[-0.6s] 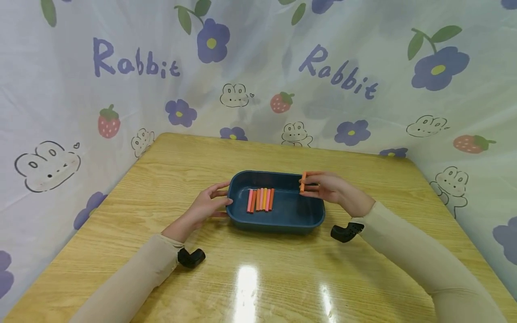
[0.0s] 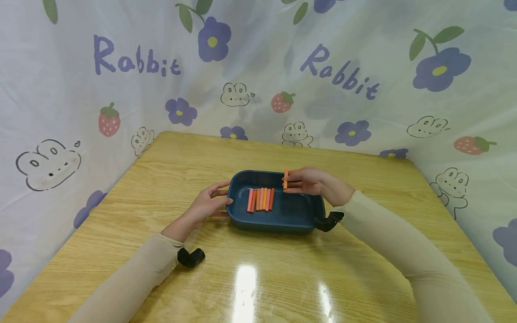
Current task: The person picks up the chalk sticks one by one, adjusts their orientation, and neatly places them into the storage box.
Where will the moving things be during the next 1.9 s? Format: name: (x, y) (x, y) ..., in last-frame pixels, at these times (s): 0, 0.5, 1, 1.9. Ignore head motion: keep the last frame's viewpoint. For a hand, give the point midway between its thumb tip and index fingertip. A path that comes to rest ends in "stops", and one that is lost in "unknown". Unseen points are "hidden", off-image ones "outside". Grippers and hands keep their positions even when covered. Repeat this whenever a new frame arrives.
orange chalk stick: (285, 180) (277, 189) (278, 199) (277, 202)
right hand: (278, 176) (267, 189) (269, 200) (270, 184)

